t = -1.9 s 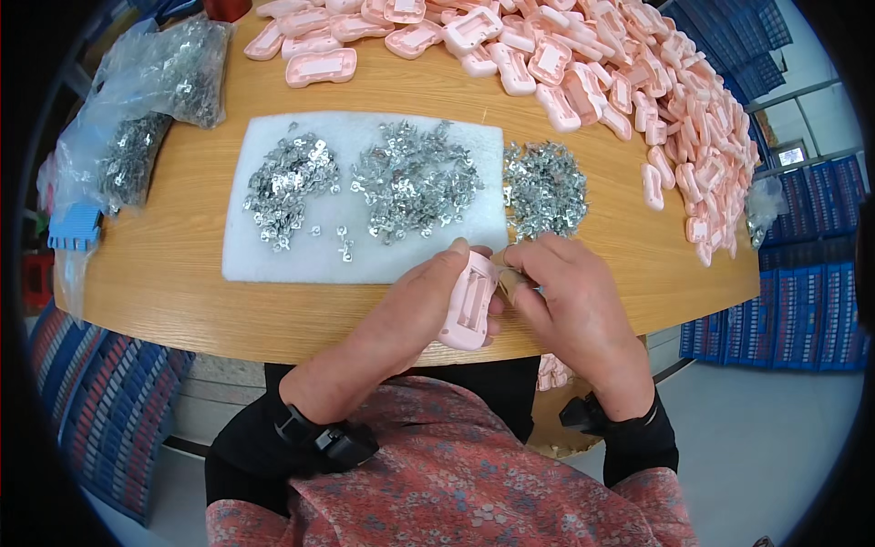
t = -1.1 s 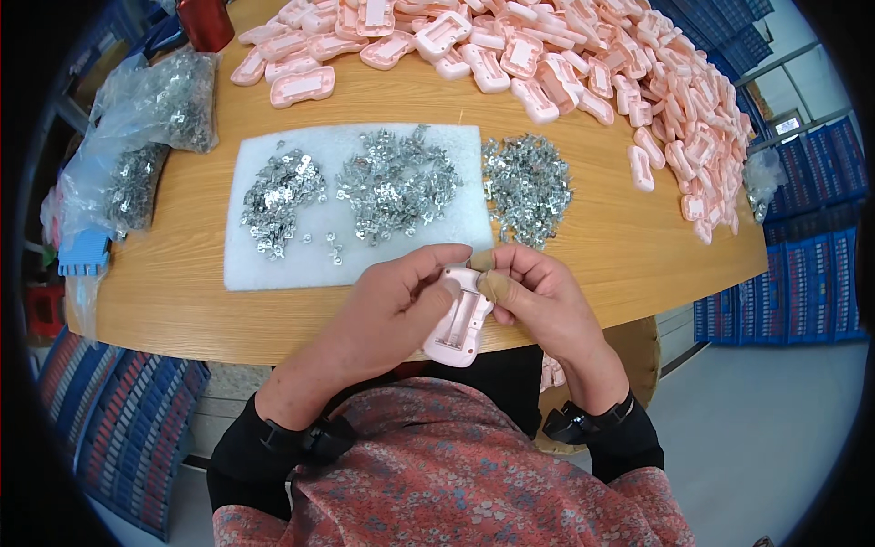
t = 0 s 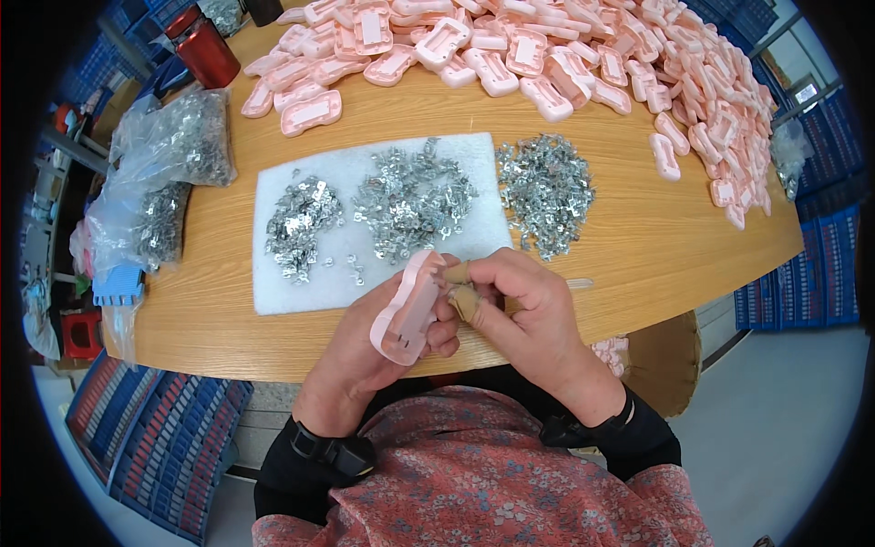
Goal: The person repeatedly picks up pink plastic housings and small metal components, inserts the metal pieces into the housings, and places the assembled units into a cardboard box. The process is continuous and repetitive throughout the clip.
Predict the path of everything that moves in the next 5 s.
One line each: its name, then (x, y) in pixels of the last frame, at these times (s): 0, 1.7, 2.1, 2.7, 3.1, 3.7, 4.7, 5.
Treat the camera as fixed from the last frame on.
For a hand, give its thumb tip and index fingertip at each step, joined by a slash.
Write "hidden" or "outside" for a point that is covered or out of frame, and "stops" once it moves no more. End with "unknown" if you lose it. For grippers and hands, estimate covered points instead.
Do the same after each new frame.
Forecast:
pink plastic housing: (409, 306) (648, 360) hidden hidden hidden hidden hidden hidden
pink plastic housing: (442, 44) (442, 44) (442, 44) (475, 177) (492, 261) (484, 296) (416, 316) (407, 291)
small metal battery contact: hidden hidden hidden hidden hidden hidden (443, 231) (449, 273)
left hand: (413, 268)/(455, 267) (440, 141)/(438, 129) (393, 74)/(379, 63) (454, 208)/(458, 194) (425, 209)/(464, 241) (443, 271)/(460, 262) (432, 302)/(457, 278) (442, 286)/(440, 246)
right hand: (465, 303)/(459, 279) (664, 370)/(668, 354) (683, 338)/(686, 324) (569, 257)/(575, 213) (528, 260)/(522, 235) (519, 297)/(509, 263) (465, 241)/(459, 228) (474, 285)/(472, 265)

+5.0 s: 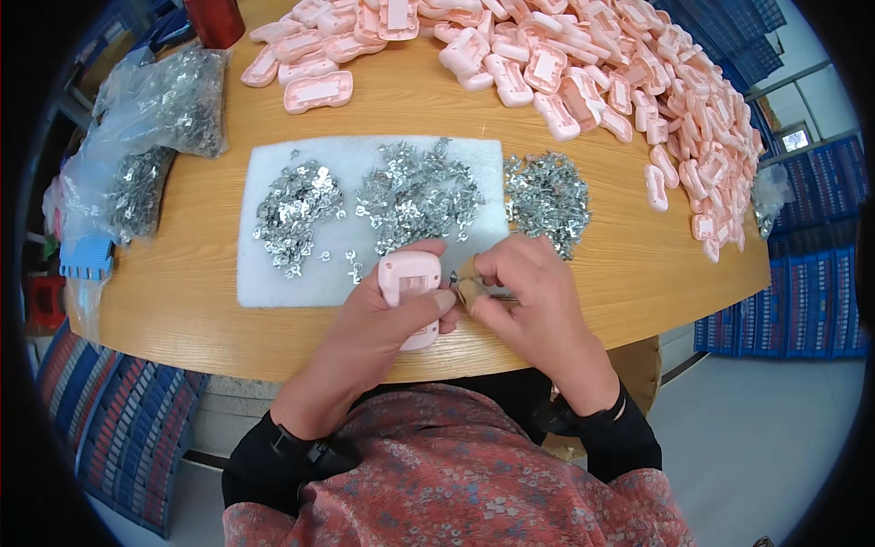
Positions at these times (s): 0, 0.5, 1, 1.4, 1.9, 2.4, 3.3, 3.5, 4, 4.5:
pink plastic housing: (412, 297) (419, 303) (436, 299) (444, 292) (458, 259) (468, 306) (463, 323) stops
small metal battery contact: (454, 282) (456, 300) (471, 308) (473, 301) (482, 303) (509, 331) (483, 299) (486, 299) (482, 295) hidden
left hand: (448, 294)/(443, 252) (454, 309)/(450, 258) (470, 321)/(476, 271) (471, 314)/(478, 262) (437, 238)/(450, 195) (458, 304)/(476, 268) (462, 295)/(482, 275) (462, 292)/(484, 276) (455, 286)/(485, 271) (455, 286)/(479, 273)
right hand: (476, 295)/(479, 276) (477, 313)/(476, 301) (479, 315)/(476, 307) (488, 304)/(484, 297) (494, 300)/(464, 295) (522, 332)/(514, 316) (493, 319)/(506, 296) (495, 320)/(506, 295) (485, 310)/(498, 287) (494, 320)/(496, 295)

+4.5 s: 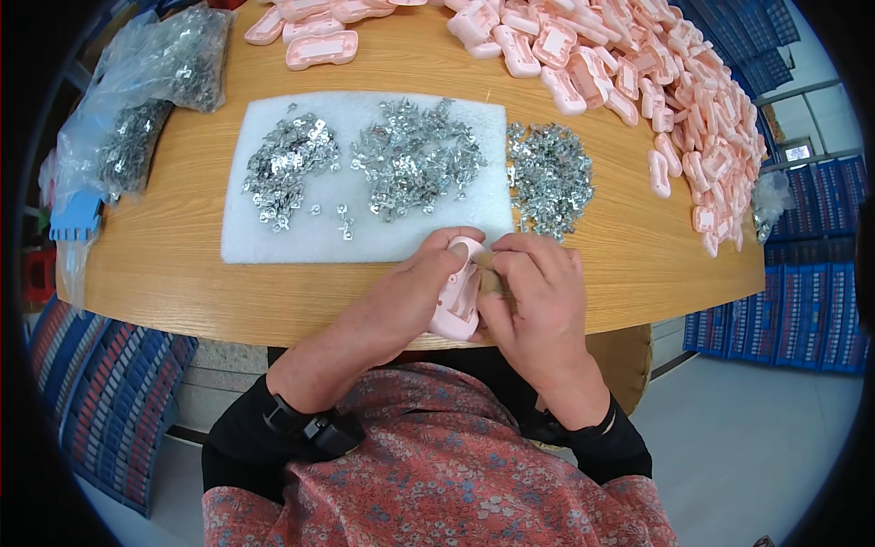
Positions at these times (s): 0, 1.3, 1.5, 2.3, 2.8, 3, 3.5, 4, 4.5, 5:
pink plastic housing: (458, 289) (414, 301) (418, 325) (289, 302) (296, 254) (308, 249) (347, 266) (359, 270) stops
small metal battery contact: (316, 209) (316, 209) (316, 209) (325, 237) (332, 259) (346, 237) (360, 232) (350, 239) (354, 243) hidden
left hand: (451, 250)/(476, 240) (422, 270)/(466, 273) (426, 292)/(459, 291) (289, 292)/(318, 262) (317, 239)/(321, 215) (336, 240)/(332, 207) (318, 219)/(372, 210) (333, 229)/(385, 220) (334, 229)/(388, 221) (327, 223)/(382, 219)
right hand: (491, 289)/(495, 260) (463, 299)/(464, 260) (476, 294)/(475, 277) (342, 211)/(335, 200) (366, 256)/(357, 237) (381, 257)/(380, 233) (392, 249)/(389, 227) (388, 259)/(382, 241) (400, 280)/(379, 249) (408, 249)/(407, 205)

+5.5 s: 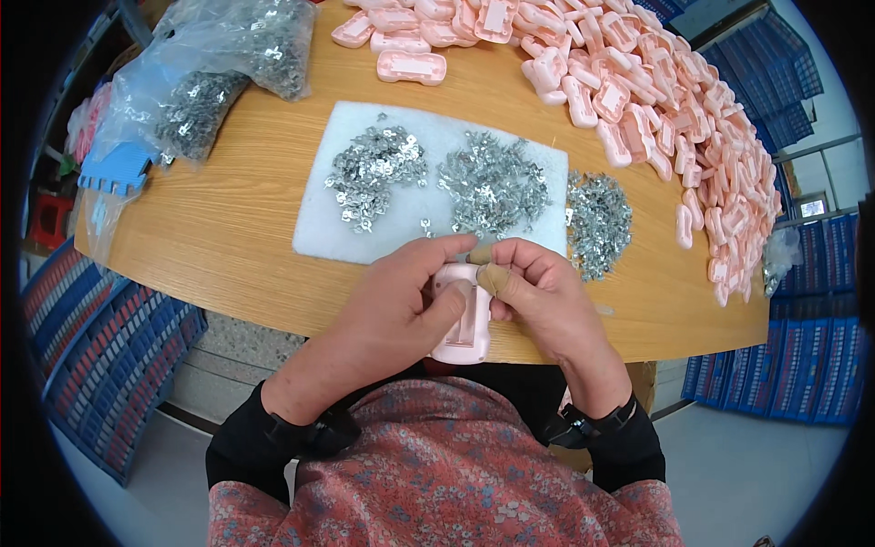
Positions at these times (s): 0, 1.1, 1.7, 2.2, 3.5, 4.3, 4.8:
pink plastic housing: (461, 313) (420, 296) (524, 343) (496, 310) (521, 283) (513, 309) (516, 308)
small metal battery contact: hidden hidden hidden (593, 279) (561, 275) (538, 287) (546, 289)
left hand: (458, 287)/(468, 250) (442, 266)/(473, 265) (551, 349)/(553, 299) (505, 261)/(530, 288) (531, 232)/(551, 242) (518, 252)/(543, 280) (515, 252)/(544, 279)
right hand: (486, 270)/(473, 264) (498, 288)/(501, 268) (526, 365)/(530, 337) (598, 289)/(607, 277) (570, 296)/(574, 280) (550, 305)/(558, 295) (550, 321)/(553, 287)

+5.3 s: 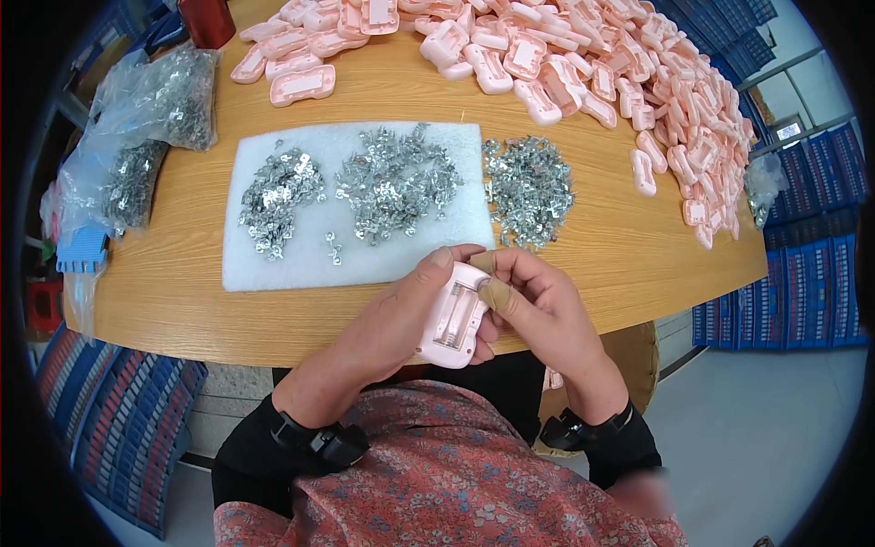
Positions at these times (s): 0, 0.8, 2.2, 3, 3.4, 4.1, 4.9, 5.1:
pink plastic housing: (455, 315) (452, 327) (385, 284) (592, 351) (603, 373) hidden hidden hidden
pink plastic housing: (302, 85) (302, 85) (302, 85) (302, 85) (304, 81) (427, 203) (363, 296) (363, 294)
left hand: (443, 250)/(483, 263) (439, 303)/(470, 263) (397, 245)/(425, 243) (524, 286)/(520, 244) (311, 88)/(306, 78) (409, 169)/(436, 165) (344, 254)/(397, 235) (336, 248)/(396, 240)
right hand: (484, 289)/(475, 264) (474, 291)/(463, 278) (433, 308)/(433, 281) (604, 352)/(595, 320) (621, 374)/(623, 361) (569, 301)/(562, 270) (503, 258)/(502, 244) (479, 236)/(479, 221)

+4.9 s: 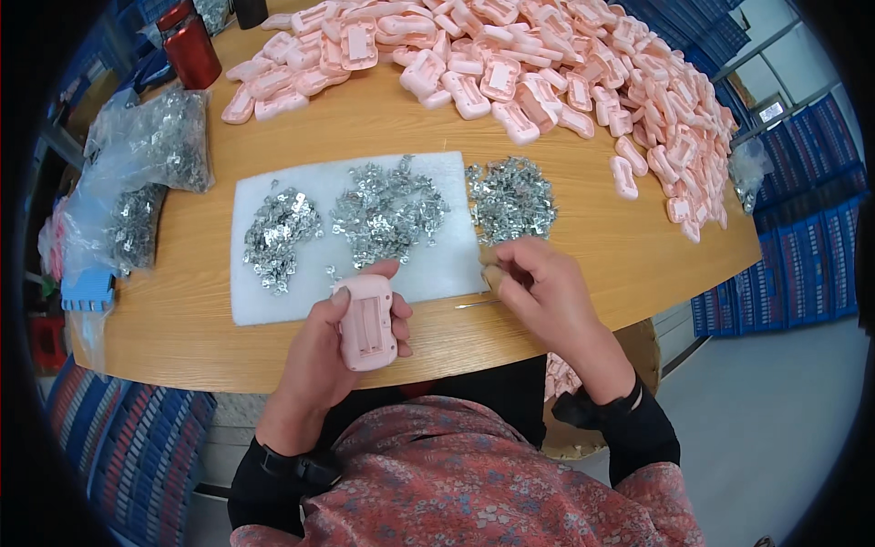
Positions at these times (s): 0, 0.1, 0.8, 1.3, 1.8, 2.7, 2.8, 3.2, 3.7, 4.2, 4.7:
pink plastic housing: (366, 323) (366, 320) (364, 319) (361, 317) (343, 302) (405, 335) (404, 341) (403, 315) (417, 318) (415, 313) (418, 332)
small metal battery contact: hidden hidden (437, 248) (397, 292) (432, 314) (449, 343) (453, 340) (440, 298) (436, 296) hidden hidden
left hand: (346, 286)/(393, 264) (338, 280)/(392, 268) (342, 277)/(400, 269) (337, 274)/(401, 267) (306, 265)/(368, 233) (404, 315)/(432, 289) (402, 319)/(438, 286) (397, 292)/(433, 275) (414, 298)/(441, 288) (405, 290)/(436, 276) (421, 321)/(425, 286)
right hand: (492, 277)/(491, 263) (469, 258)/(468, 244) (447, 249)/(450, 238) (418, 303)/(413, 285) (434, 314)/(427, 313) (465, 344)/(458, 336) (466, 339)/(461, 330) (450, 307)/(450, 301) (449, 306)/(456, 292) (470, 322)/(449, 295) (446, 309)/(442, 299)

